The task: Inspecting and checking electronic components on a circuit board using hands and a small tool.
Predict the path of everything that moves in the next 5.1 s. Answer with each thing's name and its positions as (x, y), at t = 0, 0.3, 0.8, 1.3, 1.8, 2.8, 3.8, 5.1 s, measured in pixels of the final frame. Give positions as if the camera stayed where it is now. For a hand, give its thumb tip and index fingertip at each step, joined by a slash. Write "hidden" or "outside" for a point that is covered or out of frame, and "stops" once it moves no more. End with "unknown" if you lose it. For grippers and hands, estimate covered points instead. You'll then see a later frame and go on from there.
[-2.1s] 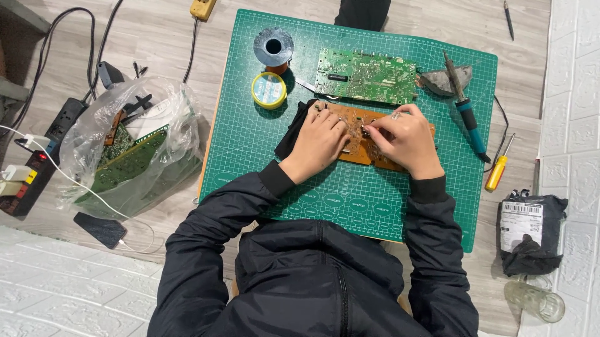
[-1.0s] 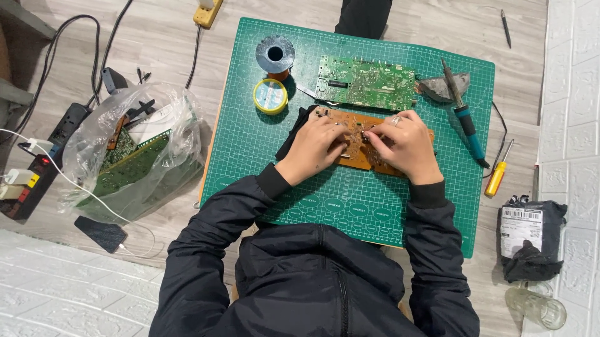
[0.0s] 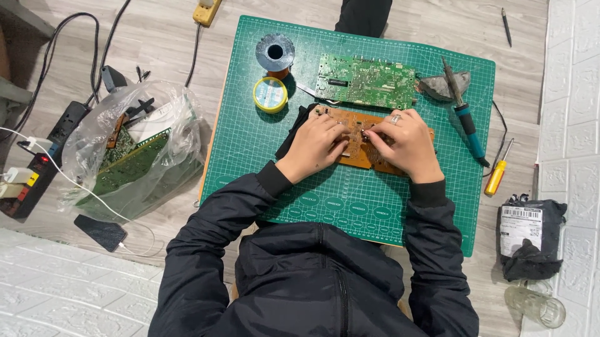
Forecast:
left hand: (347, 139)/(348, 133) (347, 139)/(348, 131) (343, 139)/(345, 125) (342, 139)/(337, 135) (341, 140)/(340, 135) (346, 148)/(343, 125) (335, 165)/(350, 111) (339, 166)/(355, 105)
right hand: (368, 129)/(373, 133) (368, 129)/(373, 133) (348, 149)/(354, 145) (347, 143)/(351, 139) (347, 143)/(351, 138) (345, 138)/(350, 133) (343, 140)/(348, 138) (345, 143)/(352, 144)

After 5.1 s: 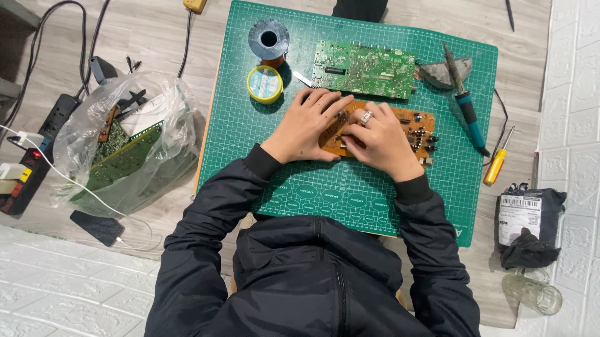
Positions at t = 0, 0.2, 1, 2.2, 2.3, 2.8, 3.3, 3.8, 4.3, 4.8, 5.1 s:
left hand: (336, 157)/(353, 94) (340, 158)/(356, 95) (345, 158)/(360, 95) (340, 110)/(347, 110) (345, 112)/(349, 109) (345, 112)/(346, 112) (343, 109)/(343, 110) (340, 106)/(339, 104) (341, 107)/(344, 100) (345, 108)/(347, 106) (346, 108)/(346, 106)
right hand: (342, 134)/(350, 135) (344, 134)/(356, 133) (349, 130)/(356, 126) (352, 112)/(356, 109) (349, 112)/(351, 109) (347, 114)/(349, 111) (348, 115)/(347, 112) (354, 108)/(355, 106) stops

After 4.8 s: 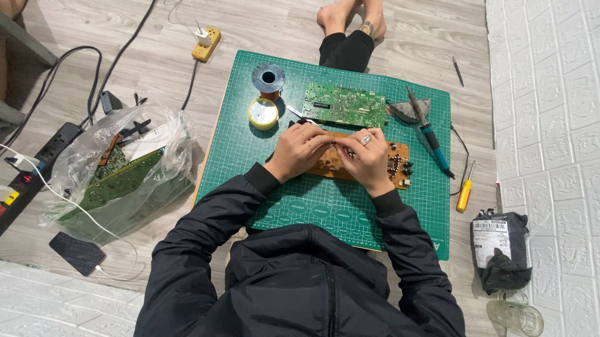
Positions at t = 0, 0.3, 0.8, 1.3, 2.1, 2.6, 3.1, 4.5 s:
left hand: (330, 139)/(331, 138) (331, 139)/(331, 138) (331, 140)/(331, 139) (329, 140)/(330, 139) (330, 140)/(330, 140) (332, 146)/(332, 147) (318, 124)/(319, 134) (326, 150)/(323, 139)
right hand: (335, 141)/(336, 141) (336, 141)/(337, 140) (335, 141)/(336, 139) (336, 142)/(334, 141) (333, 144)/(335, 143) (342, 142)/(343, 144) (351, 135)/(354, 137) (334, 147)/(335, 145)

